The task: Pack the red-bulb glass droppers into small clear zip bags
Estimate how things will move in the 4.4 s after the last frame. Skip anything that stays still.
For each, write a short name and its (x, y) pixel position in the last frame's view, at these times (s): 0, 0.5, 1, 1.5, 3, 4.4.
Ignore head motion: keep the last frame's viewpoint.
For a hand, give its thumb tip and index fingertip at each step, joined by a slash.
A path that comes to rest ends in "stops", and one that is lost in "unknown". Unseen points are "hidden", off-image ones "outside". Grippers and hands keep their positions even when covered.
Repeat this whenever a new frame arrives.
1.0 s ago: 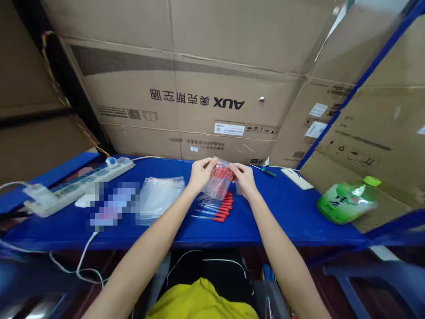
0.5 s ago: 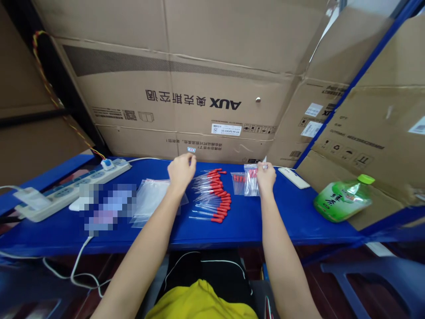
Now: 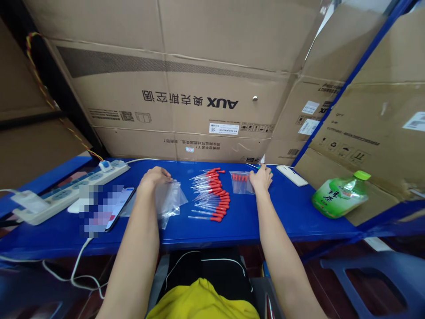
clear zip bag of red-bulb droppers: (245, 183) (254, 184) stops
small clear zip bag: (167, 196) (176, 187) (205, 176) (204, 159) (214, 165) (209, 158)
left hand: (172, 180)/(170, 178) (180, 169)/(178, 170) (214, 165)/(213, 163) (211, 162)/(211, 166) (218, 170)/(217, 174) (216, 162)/(217, 152)
right hand: (253, 172)/(261, 166) (235, 165)/(233, 161) (218, 169)/(216, 168) (210, 177)/(210, 168) (219, 170)/(218, 172) (216, 170)/(223, 157)

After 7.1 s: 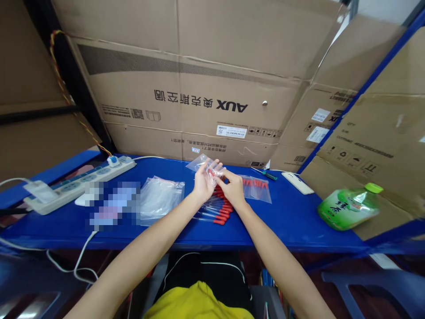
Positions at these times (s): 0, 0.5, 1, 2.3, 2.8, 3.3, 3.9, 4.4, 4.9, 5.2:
small clear zip bag: (204, 167) (201, 167) (199, 165) (202, 166) (203, 167) (190, 165) (188, 164) (199, 167) (202, 168) (192, 164)
red-bulb glass dropper: hidden hidden hidden hidden hidden (212, 193) (219, 169) (206, 174) (205, 172) hidden
left hand: (209, 162)/(210, 160) (203, 161)/(205, 160) (202, 159)/(203, 158) (205, 162)/(207, 157) (208, 163)/(209, 160) (191, 159)/(192, 158) (187, 159)/(189, 158) (201, 161)/(205, 159) (206, 164)/(207, 160) (193, 160)/(194, 159)
right hand: (216, 177)/(215, 177) (217, 175)/(217, 175) (221, 173)/(221, 175) (218, 176)/(218, 176) (218, 176)/(215, 177) (220, 194)/(220, 187) (230, 173)/(231, 172) (213, 182)/(210, 178) (214, 178)/(212, 177) (222, 183)/(222, 180)

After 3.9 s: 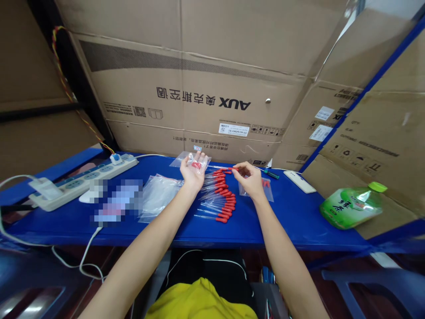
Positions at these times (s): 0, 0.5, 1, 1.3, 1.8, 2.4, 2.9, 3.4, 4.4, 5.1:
small clear zip bag: (191, 162) (202, 165) (204, 166) (194, 162) (192, 162) (201, 164) (208, 167) (195, 163) (191, 162) (204, 165)
red-bulb glass dropper: (221, 167) (208, 172) (208, 170) hidden hidden hidden hidden hidden hidden hidden
red-bulb glass dropper: hidden hidden hidden (216, 182) (219, 178) (215, 167) (213, 171) hidden hidden hidden
red-bulb glass dropper: hidden hidden hidden hidden hidden hidden hidden (217, 184) (219, 169) (210, 169)
left hand: (189, 156)/(192, 156) (204, 159)/(207, 157) (209, 162)/(210, 158) (195, 158)/(196, 157) (193, 157)/(194, 157) (204, 160)/(206, 156) (214, 165)/(215, 160) (197, 159)/(197, 157) (190, 156)/(193, 155) (206, 161)/(210, 159)
right hand: (233, 171)/(233, 170) (215, 180)/(213, 176) (217, 176)/(215, 175) (225, 181)/(224, 178) (228, 179)/(228, 178) (225, 172)/(226, 171) (225, 171)/(223, 174) (223, 183)/(225, 182) (230, 173)/(231, 172) (216, 176)/(214, 174)

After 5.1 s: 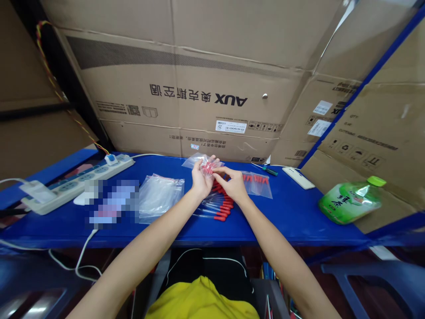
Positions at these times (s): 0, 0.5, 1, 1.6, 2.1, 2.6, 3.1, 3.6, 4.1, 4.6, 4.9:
small clear zip bag: (201, 164) (204, 165) (202, 166) (203, 165) (203, 165) (202, 164) (211, 166) (237, 172) (224, 174) (220, 179) (221, 179)
left hand: (203, 159)/(207, 157) (208, 161)/(211, 157) (203, 160)/(215, 157) (202, 160)/(208, 157) (202, 160)/(206, 157) (199, 159)/(205, 153) (207, 159)/(219, 158) (215, 154)/(213, 170) (219, 157)/(216, 161) (223, 158)/(220, 163) (223, 161)/(221, 165)
right hand: (214, 175)/(211, 172) (213, 175)/(214, 175) (209, 179)/(213, 171) (210, 177)/(209, 175) (212, 176)/(211, 171) (212, 178)/(212, 174) (224, 170)/(222, 169) (248, 156)/(249, 161) (236, 160)/(238, 163) (226, 165)/(227, 169) (227, 166)/(227, 169)

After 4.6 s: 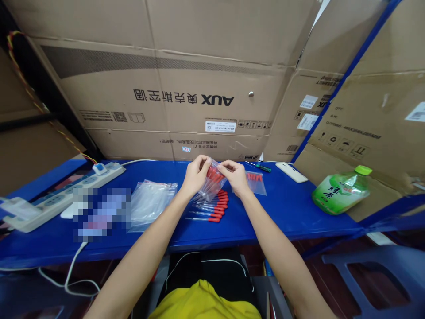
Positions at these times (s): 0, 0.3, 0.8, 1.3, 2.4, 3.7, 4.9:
small clear zip bag: (212, 181) (212, 181) (214, 183) (212, 182) (212, 180) (218, 176) (241, 180)
left hand: (213, 159)/(211, 165) (213, 162)/(212, 167) (216, 164)/(214, 168) (217, 166)/(216, 170) (213, 164)/(212, 166) (212, 162)/(209, 166) (160, 169)/(152, 168)
right hand: (216, 166)/(219, 169) (217, 167)/(218, 169) (217, 168)/(220, 171) (216, 169)/(218, 172) (217, 167)/(218, 170) (225, 161)/(226, 166) (251, 166)/(254, 159)

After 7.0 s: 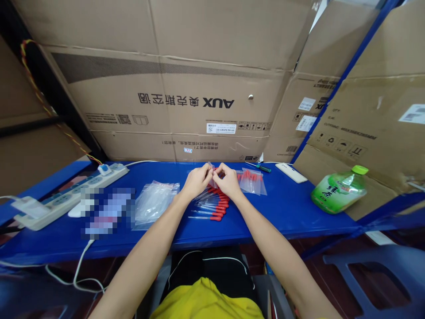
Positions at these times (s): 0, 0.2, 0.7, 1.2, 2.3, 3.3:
small clear zip bag: (209, 174) (213, 175) (215, 170) (218, 163) (195, 172) (187, 166)
left hand: (211, 171)/(210, 176) (212, 172)/(211, 176) (214, 172)/(210, 177) (216, 171)/(214, 178) (188, 157)/(194, 162) (195, 160)/(196, 161)
right hand: (213, 172)/(217, 176) (220, 170)/(223, 173) (221, 173)/(221, 169) (223, 167)/(225, 163) (211, 174)/(208, 173) (213, 174)/(211, 170)

